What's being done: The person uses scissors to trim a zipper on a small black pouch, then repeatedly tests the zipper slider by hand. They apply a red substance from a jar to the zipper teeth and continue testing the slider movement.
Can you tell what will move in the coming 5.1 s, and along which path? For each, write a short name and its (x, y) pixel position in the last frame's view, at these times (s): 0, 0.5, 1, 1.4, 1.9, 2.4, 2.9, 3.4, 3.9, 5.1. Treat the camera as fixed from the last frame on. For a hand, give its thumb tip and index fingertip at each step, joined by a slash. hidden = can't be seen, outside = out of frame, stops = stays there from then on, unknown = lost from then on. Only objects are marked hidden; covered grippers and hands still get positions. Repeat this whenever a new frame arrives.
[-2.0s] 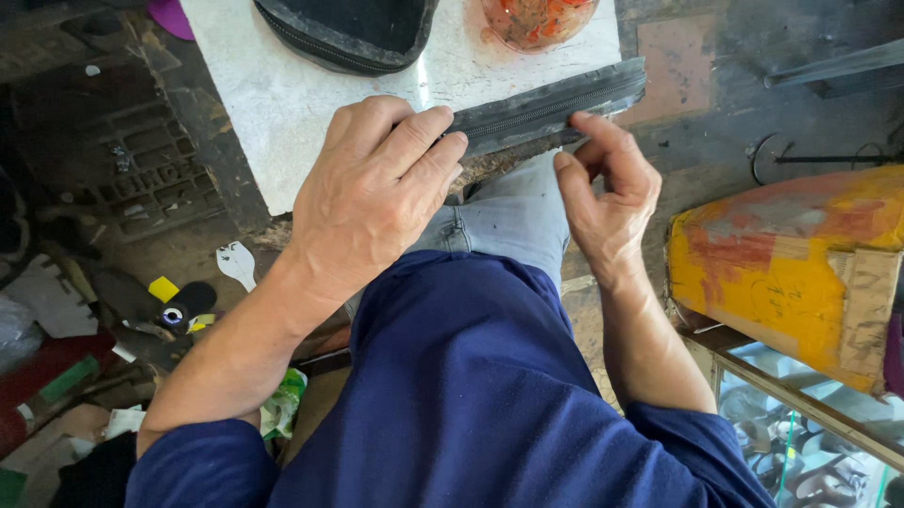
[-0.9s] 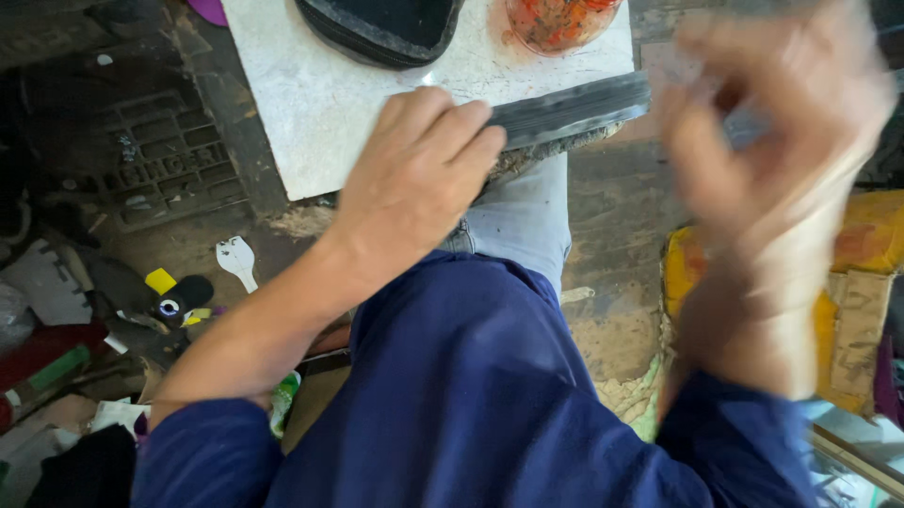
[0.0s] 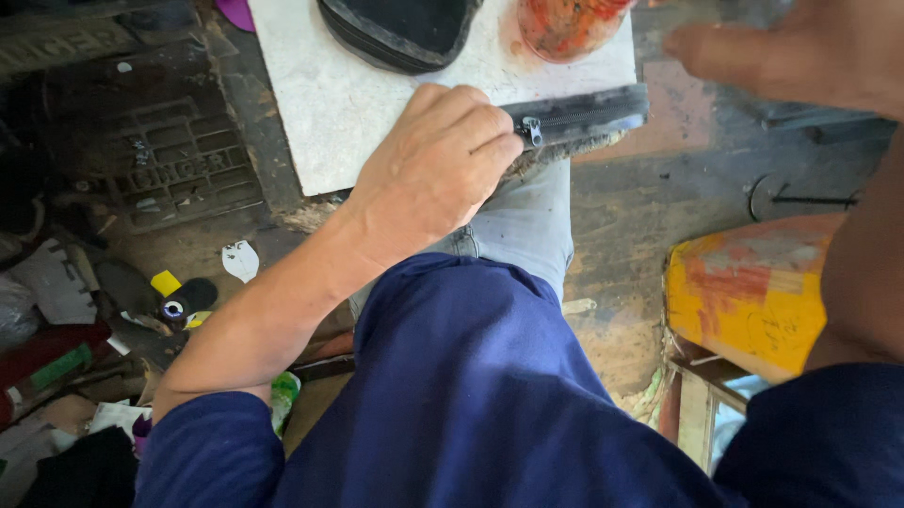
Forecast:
black zipper strip: (494, 128) (502, 129) (516, 136) (514, 130) (510, 141) (514, 136) (512, 135) (509, 133) (508, 132) (486, 141)
left hand: (512, 151)/(503, 158) (542, 149)/(519, 132) (532, 137)/(520, 158) (543, 137)/(524, 143) (520, 141)/(537, 142) (527, 134)/(526, 144) (521, 134)/(530, 139) (519, 132)/(514, 139) (523, 121)/(520, 135) (511, 115)/(506, 129)

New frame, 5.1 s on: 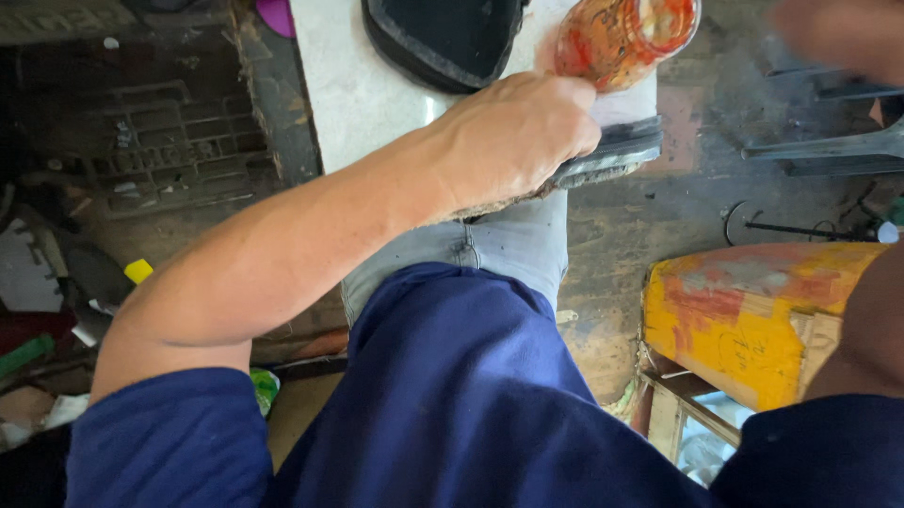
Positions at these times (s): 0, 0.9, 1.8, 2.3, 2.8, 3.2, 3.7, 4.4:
black zipper strip: (516, 167) (530, 161) (526, 164) (526, 163) (523, 165) (523, 167) (525, 164) (552, 184)
left hand: (541, 143)/(538, 158) (560, 145)/(554, 160) (558, 141)/(548, 160) (554, 140)/(548, 160) (554, 148)/(544, 159) (547, 147)/(542, 161) (549, 139)/(550, 160) (586, 162)/(574, 165)

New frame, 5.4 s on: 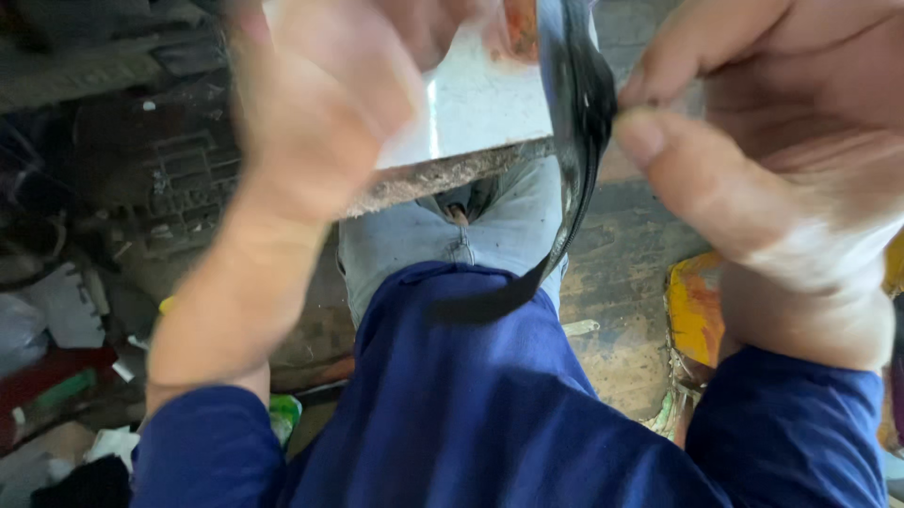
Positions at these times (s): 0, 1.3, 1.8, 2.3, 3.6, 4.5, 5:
black zipper strip: (582, 120) (446, 124) (446, 129) (457, 128) stops
left hand: (411, 35)/(357, 27) (534, 156)/(530, 154) (552, 143)/(557, 122) (572, 132)/(571, 118) stops

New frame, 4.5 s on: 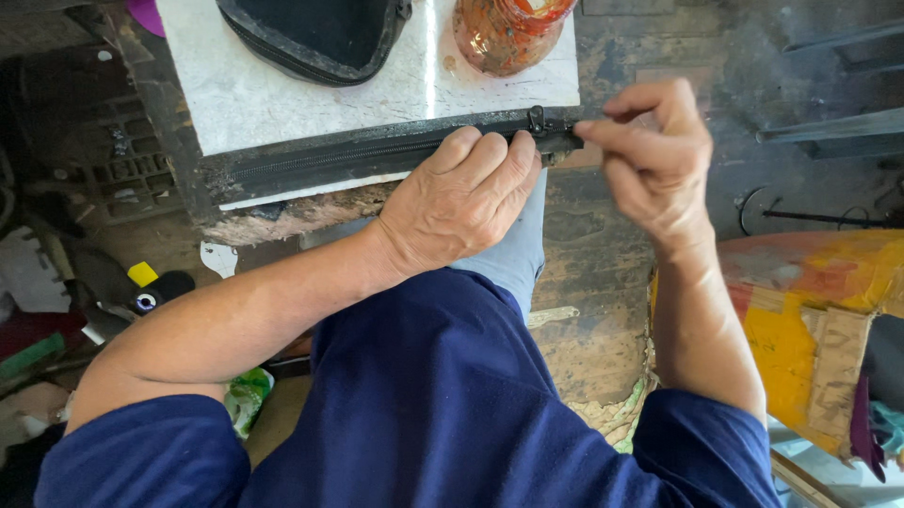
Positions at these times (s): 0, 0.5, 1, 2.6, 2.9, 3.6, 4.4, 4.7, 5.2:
left hand: (533, 165)/(532, 154) (529, 168)/(532, 154) (523, 169)/(527, 150) (514, 183)/(529, 158) (510, 186)/(521, 158) (521, 176)/(526, 156) (513, 177)/(521, 154) stops
right hand: (614, 126)/(591, 131) (617, 130)/(579, 123) (624, 139)/(592, 135) (603, 38)/outside (614, 21)/outside (592, 175)/(582, 137) (611, 176)/(593, 138) (607, 176)/(587, 137) (590, 166)/(562, 133)

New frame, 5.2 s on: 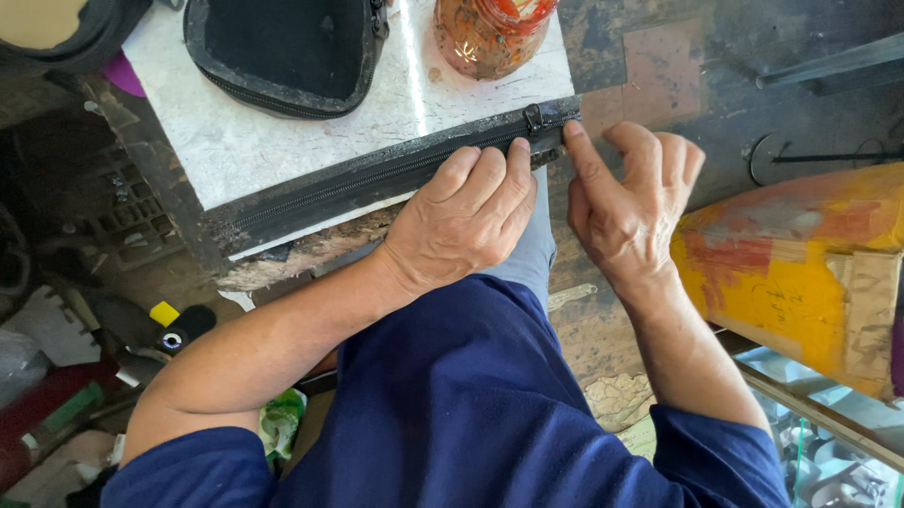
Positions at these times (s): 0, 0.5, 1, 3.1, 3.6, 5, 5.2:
black zipper strip: (400, 174) (401, 175) (398, 174) (375, 191) (382, 187) (396, 176) (395, 176)
left hand: (523, 185)/(523, 161) (530, 182)/(529, 159) (519, 187)/(521, 161) (388, 231)/(390, 222) (395, 217)/(396, 212) (410, 207)/(408, 199) (409, 207)/(408, 199)
right hand: (599, 158)/(567, 129) (587, 186)/(592, 134) (562, 189)/(578, 130) (681, 55)/outside (751, 101)/(757, 88) (578, 169)/(580, 137) (573, 167)/(576, 138)

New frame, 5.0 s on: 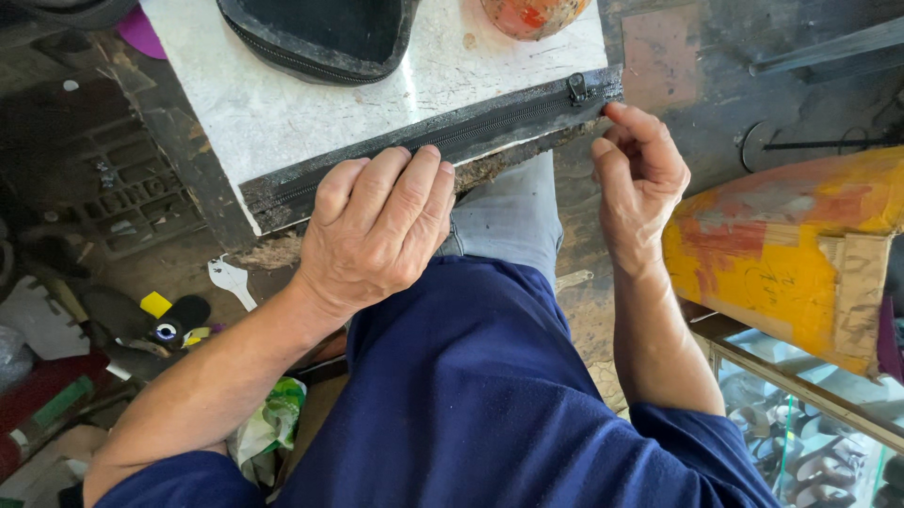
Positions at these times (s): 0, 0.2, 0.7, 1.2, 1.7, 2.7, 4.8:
black zipper strip: (435, 144) (434, 144) (432, 147) (431, 147) (430, 147) (430, 147) (416, 165)
left hand: (449, 177)/(448, 168) (448, 177)/(447, 169) (446, 182)/(447, 172) (446, 179)/(448, 172) (447, 180)/(447, 173) (447, 187)/(446, 173) (430, 205)/(430, 186)
right hand: (604, 143)/(610, 110) (600, 141)/(607, 110) (582, 146)/(586, 116) (577, 179)/(582, 141) (566, 181)/(614, 103) (547, 175)/(571, 117) unknown

